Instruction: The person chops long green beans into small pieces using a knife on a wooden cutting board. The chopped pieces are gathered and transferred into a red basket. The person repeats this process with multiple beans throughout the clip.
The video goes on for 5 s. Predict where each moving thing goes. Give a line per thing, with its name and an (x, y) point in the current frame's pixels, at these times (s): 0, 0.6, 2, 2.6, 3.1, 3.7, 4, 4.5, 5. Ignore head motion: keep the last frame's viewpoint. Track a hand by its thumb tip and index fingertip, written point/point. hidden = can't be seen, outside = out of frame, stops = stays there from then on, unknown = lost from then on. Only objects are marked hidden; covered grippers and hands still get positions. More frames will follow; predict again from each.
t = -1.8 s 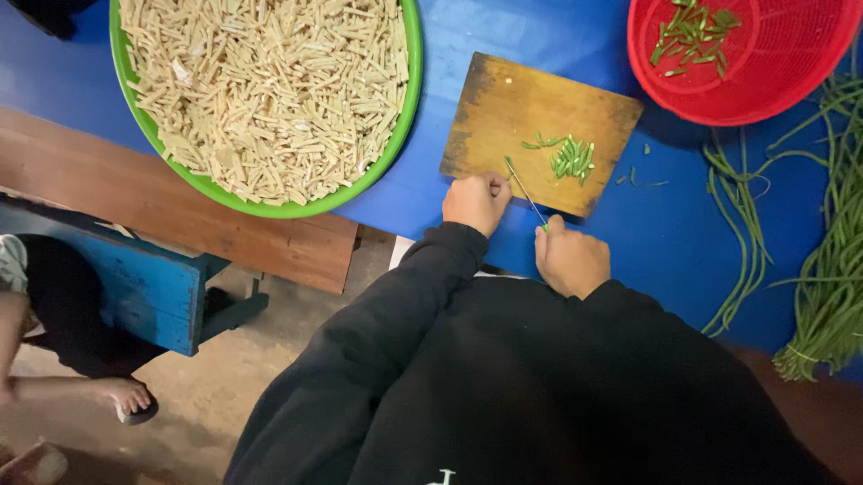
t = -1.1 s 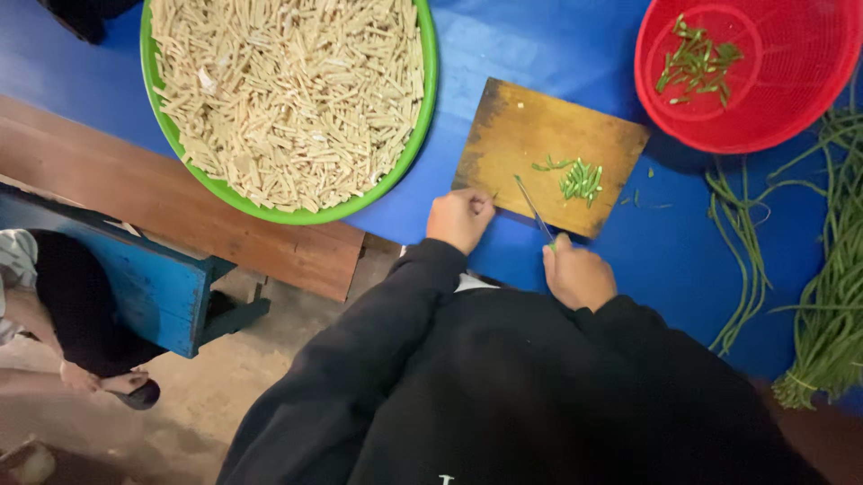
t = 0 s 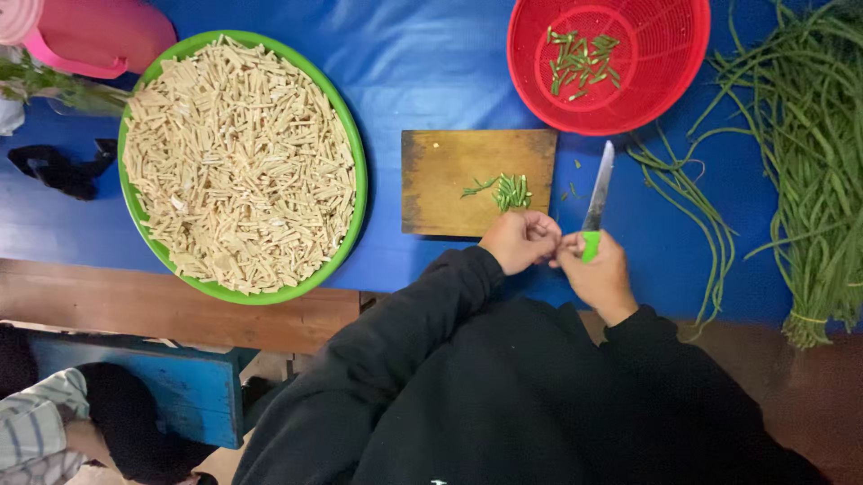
green-handled knife: (597, 199) (597, 235) (611, 242) (603, 236) (652, 254) (686, 137) outside outside outside
pile of chopped green bean pieces: (511, 191) (511, 191) (567, 71) (580, 77) hidden hidden hidden hidden hidden
single long green bean: hidden hidden hidden hidden hidden (651, 185) (729, 188) (732, 287) (799, 128)
left hand: (554, 240)/(557, 232) (509, 226)/(477, 166) (580, 47)/(559, 60) (478, 198)/(478, 195) (533, 104)/(530, 74) (449, 270)/(446, 260) (464, 247)/(462, 234) (574, 249)/(585, 222) (565, 272)/(576, 251)
right hand: (561, 248)/(566, 243) (584, 269)/(600, 262) (598, 275)/(594, 286) (593, 271)/(589, 276) (623, 275)/(620, 285) (642, 165)/(653, 169) (773, 151)/(784, 169) outside (770, 150)/(793, 175)

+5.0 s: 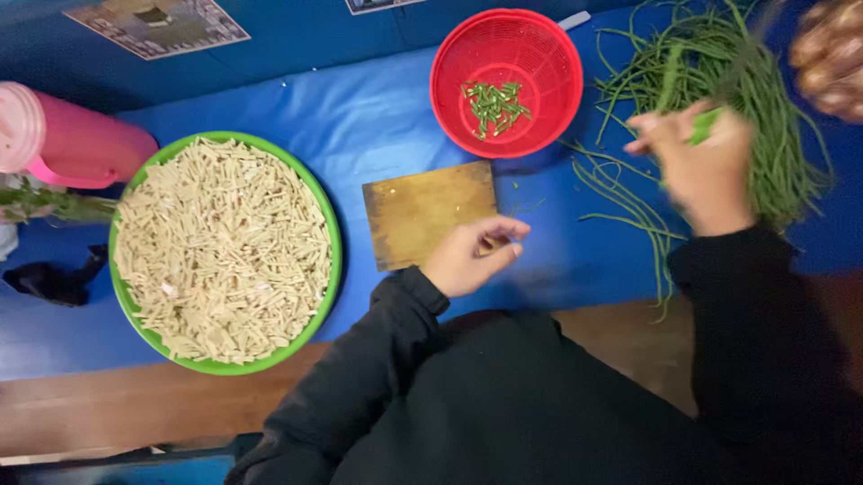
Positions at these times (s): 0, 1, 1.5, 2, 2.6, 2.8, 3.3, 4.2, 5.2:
green-handled knife: (729, 81) (707, 263) (818, 198) outside (704, 217) (609, 238) (497, 257) (482, 258) (541, 259)
single long green bean: (666, 101) (680, 255) (749, 227) (652, 205) (382, 379) (449, 245) (442, 255) (458, 240) (428, 247)
few loose long green beans: (639, 213) (647, 216) (654, 202) (632, 193) stops
left hand: (517, 250)/(524, 232) (521, 281)/(520, 273) (734, 260)/(742, 227) (664, 202)/(669, 194) (452, 231)/(445, 225) (444, 245)/(442, 242) (444, 259)/(436, 264) (456, 243)/(449, 250) (438, 244)/(439, 237)
right hand: (654, 123)/(676, 137) (683, 291)/(699, 293) (768, 240)/(810, 256) (832, 213)/(830, 210) (694, 249)/(701, 249) (626, 265)/(622, 269) (506, 280)/(518, 282) (493, 283)/(507, 286) (534, 285)/(544, 294)

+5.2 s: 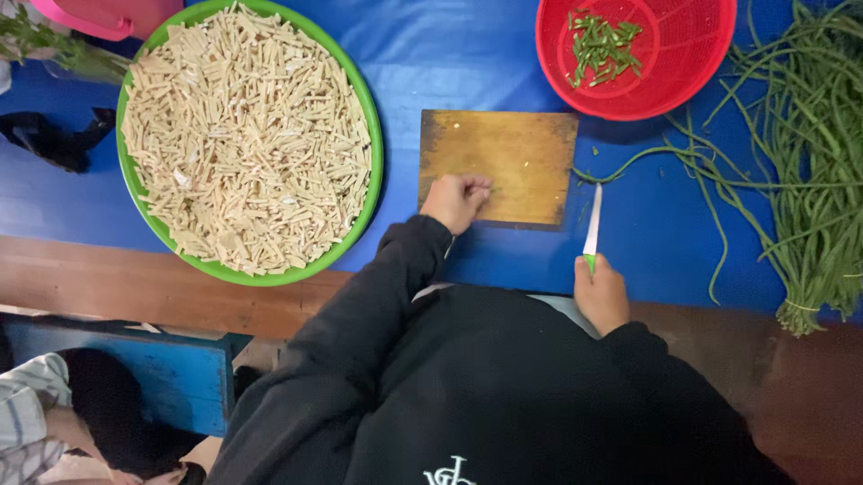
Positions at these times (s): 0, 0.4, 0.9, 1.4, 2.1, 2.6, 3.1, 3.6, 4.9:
green-handled knife: (593, 229) (640, 234) (610, 224) (581, 234) (543, 222) (534, 218) (534, 219) (537, 224) (519, 221)
single long green bean: (475, 193) (512, 96) (413, 156) (419, 201) (442, 198) (442, 200) (440, 199) (438, 196) (500, 212)
left hand: (487, 192)/(488, 183) (494, 122)/(515, 85) (517, 185)/(520, 172) (499, 206)/(508, 198) (520, 202)/(520, 198) (518, 201)/(518, 200) (517, 197)/(517, 196) (513, 220)/(508, 206) (501, 226)/(491, 215)
right hand: (579, 257)/(585, 267) (614, 258)/(607, 265) (588, 251)/(584, 259) (578, 264)/(581, 269) (548, 251)/(560, 254) (537, 253)/(552, 258) (534, 254)/(549, 258) (540, 262)/(553, 268) (527, 254)/(540, 257)

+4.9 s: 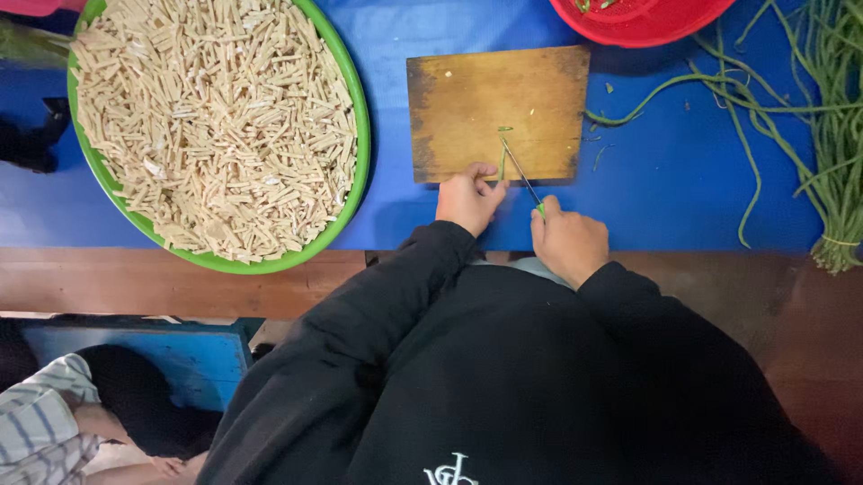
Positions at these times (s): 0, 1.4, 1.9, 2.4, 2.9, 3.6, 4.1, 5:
green-handled knife: (523, 178) (515, 175) (516, 182) (516, 180) (504, 166) (518, 189) (518, 188) (526, 198)
single long green bean: (502, 170) (500, 173) (499, 177) (500, 171) (499, 168) (497, 177) (499, 186) (489, 193)
left hand: (504, 185)/(492, 174) (496, 174)/(500, 182) (495, 165)/(495, 176) (499, 185)/(499, 189) (497, 182)/(495, 188) (496, 183)/(491, 188) (498, 184)/(496, 190) (490, 179)/(490, 185)
right hand: (535, 215)/(549, 216) (524, 211)/(540, 212) (529, 219)/(544, 220) (529, 218)/(545, 219) (517, 204)/(533, 206) (529, 225)/(546, 227) (531, 226)/(548, 228) (537, 230)/(554, 232)

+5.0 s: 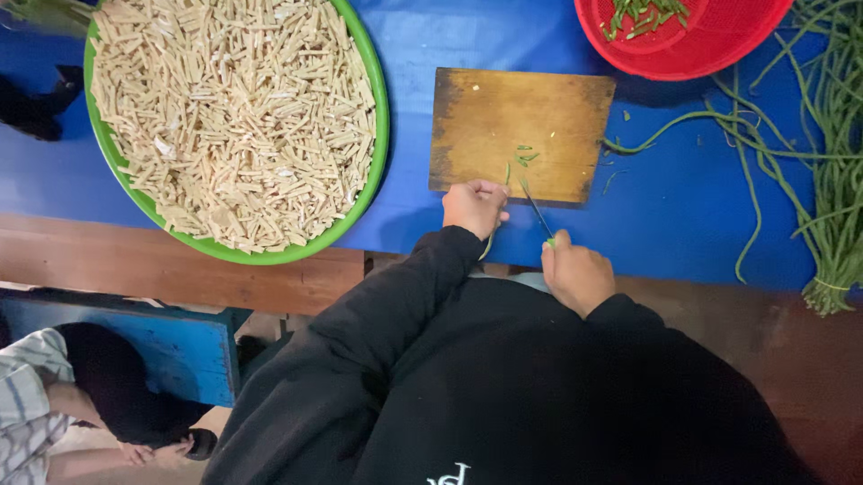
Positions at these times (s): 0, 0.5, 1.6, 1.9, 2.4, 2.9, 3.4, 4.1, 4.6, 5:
green-handled knife: (537, 213) (527, 204) (527, 205) (519, 190) (529, 209) (527, 205) (527, 207) (525, 207) (517, 190) (532, 214)
single long green bean: (502, 205) (502, 211) (505, 219) (505, 216) (501, 216) (501, 220) (510, 223) stops
right hand: (546, 245)/(561, 249) (536, 239)/(552, 241) (536, 242)/(551, 247) (527, 228)/(543, 232) (538, 243)/(552, 246) (535, 242)/(550, 244) (535, 243)/(551, 246) (531, 245)/(548, 247) (523, 227)/(540, 229) (537, 248)/(554, 251)

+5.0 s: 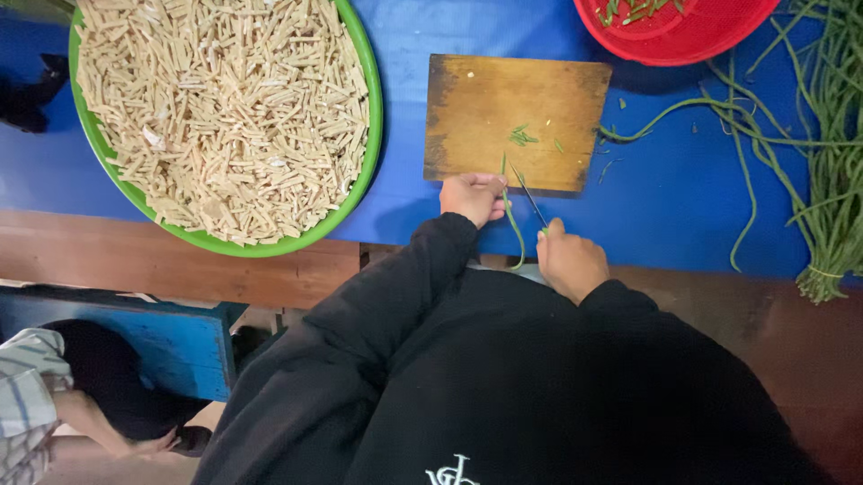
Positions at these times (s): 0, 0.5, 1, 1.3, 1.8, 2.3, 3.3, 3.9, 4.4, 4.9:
green-handled knife: (531, 202) (521, 189) (521, 191) (521, 194) (521, 191) (518, 185) (552, 180) (554, 183) (540, 195) (534, 193)
single long green bean: (508, 210) (507, 208) (508, 203) (509, 206) (508, 203) (508, 203) (479, 146) (427, 130) (430, 140) (432, 137)
left hand: (502, 182)/(500, 184) (500, 176)/(498, 181) (504, 184)/(500, 189) (504, 182)/(500, 185) (504, 182)/(500, 185) (504, 184)/(502, 187) (479, 148)/(477, 144) (487, 166)/(494, 160) (477, 166)/(485, 156) (487, 164)/(481, 161)
right hand: (538, 237)/(554, 238) (531, 226)/(546, 227) (531, 228)/(547, 230) (530, 230)/(546, 232) (531, 228)/(548, 232) (527, 221)/(544, 223) (555, 215)/(568, 221) (563, 220)/(577, 222) (558, 226)/(575, 229) (551, 221)/(567, 226)

